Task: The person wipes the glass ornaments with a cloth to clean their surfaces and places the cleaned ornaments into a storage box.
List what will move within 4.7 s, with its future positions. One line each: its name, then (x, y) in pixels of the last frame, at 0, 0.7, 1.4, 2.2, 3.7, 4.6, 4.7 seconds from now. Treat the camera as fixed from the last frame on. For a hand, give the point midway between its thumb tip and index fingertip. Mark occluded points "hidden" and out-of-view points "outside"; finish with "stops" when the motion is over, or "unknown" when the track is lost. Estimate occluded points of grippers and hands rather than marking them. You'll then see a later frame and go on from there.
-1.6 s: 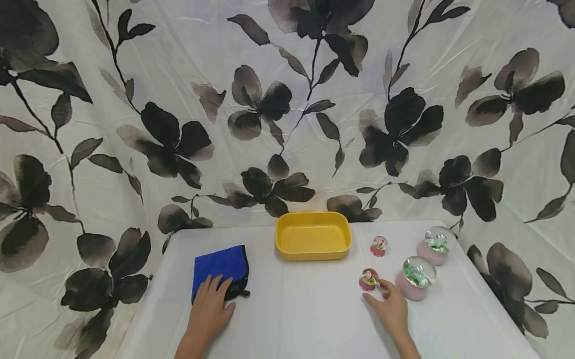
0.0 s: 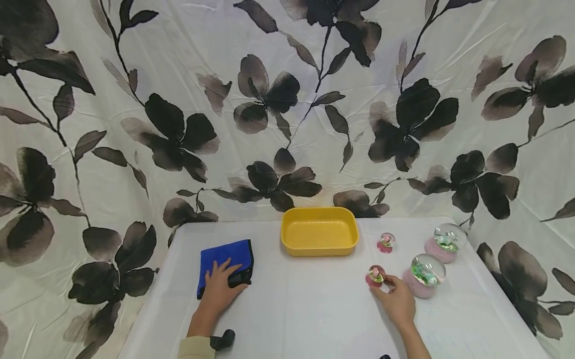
blue cloth with black trim: (226, 266) (226, 265) (230, 266) (263, 269) (300, 279) (305, 284) (305, 286)
small snow globe with pink base: (376, 276) (375, 277) (376, 283) (356, 288) (321, 282) (322, 287) (323, 287)
left hand: (237, 273) (236, 269) (240, 262) (246, 251) (283, 261) (295, 274) (301, 281)
right hand: (369, 281) (367, 277) (364, 283) (342, 288) (314, 283) (308, 281) (308, 284)

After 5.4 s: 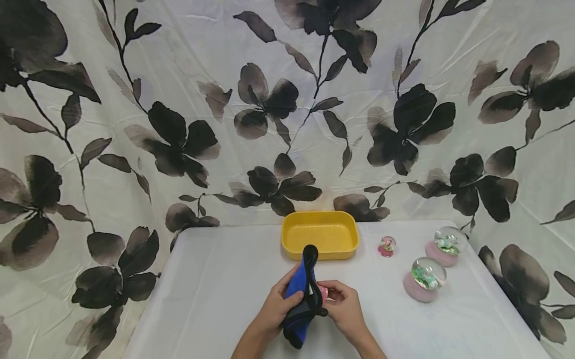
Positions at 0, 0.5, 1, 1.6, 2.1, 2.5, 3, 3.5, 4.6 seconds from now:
blue cloth with black trim: (303, 296) (302, 301) (297, 306) (298, 307) (297, 305) (296, 302) (301, 304) (299, 307) (303, 309)
small snow globe with pink base: (320, 293) (318, 292) (309, 293) (310, 294) (306, 293) (308, 289) (315, 292) (309, 293) (320, 294)
left hand: (296, 273) (297, 278) (292, 285) (294, 292) (293, 288) (290, 285) (297, 288) (295, 288) (300, 296)

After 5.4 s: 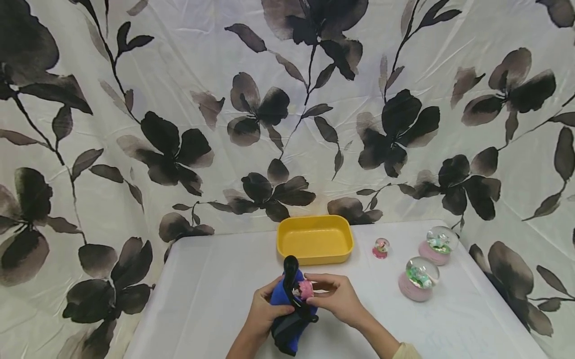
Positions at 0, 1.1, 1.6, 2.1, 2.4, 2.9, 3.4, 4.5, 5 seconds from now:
small snow globe with pink base: (303, 290) (302, 278) (303, 288) (302, 291) (308, 290) (315, 293) (307, 288) (304, 292) (306, 297)
left hand: (284, 287) (280, 276) (289, 286) (284, 287) (288, 285) (296, 296) (287, 286) (284, 288) (289, 293)
right hand: (298, 284) (296, 272) (296, 292) (299, 285) (302, 286) (303, 291) (303, 284) (300, 287) (299, 298)

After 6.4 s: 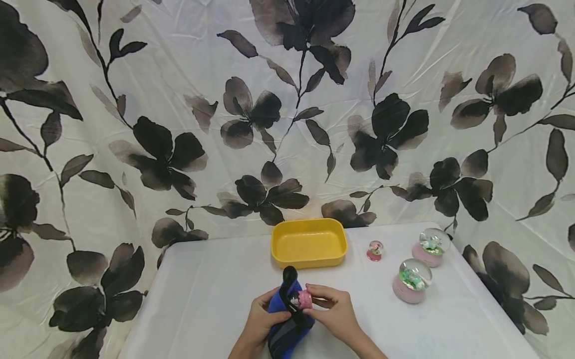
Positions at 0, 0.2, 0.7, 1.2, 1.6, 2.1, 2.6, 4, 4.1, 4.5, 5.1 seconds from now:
small snow globe with pink base: (301, 300) (305, 298) (306, 301) (320, 291) (319, 292) (319, 297) (311, 298) (304, 309) (305, 309) (308, 304) (310, 306)
left hand: (282, 295) (284, 295) (285, 296) (280, 292) (280, 292) (282, 292) (286, 294) (286, 306) (286, 306) (291, 302) (290, 302)
right hand: (297, 296) (300, 293) (300, 295) (309, 290) (308, 287) (308, 292) (300, 292) (294, 304) (294, 306) (298, 299) (297, 298)

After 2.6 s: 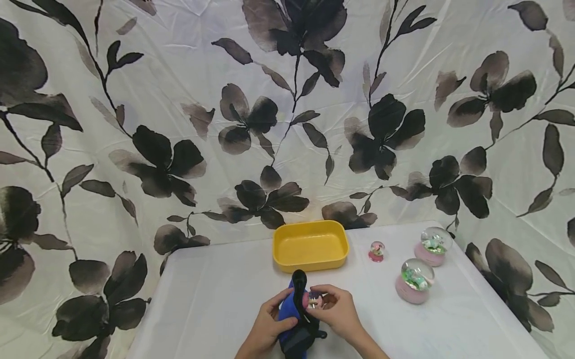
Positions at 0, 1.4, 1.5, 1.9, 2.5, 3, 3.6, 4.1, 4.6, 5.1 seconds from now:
small snow globe with pink base: (313, 301) (306, 312) (306, 312) (310, 307) (312, 309) (314, 307) (310, 301) (310, 300) (310, 303) (308, 305)
left hand: (287, 297) (288, 310) (288, 310) (293, 306) (291, 305) (294, 300) (290, 298) stops
right hand: (301, 295) (295, 307) (295, 309) (300, 302) (299, 301) (302, 299) (298, 297) (298, 295) (299, 301) (297, 301)

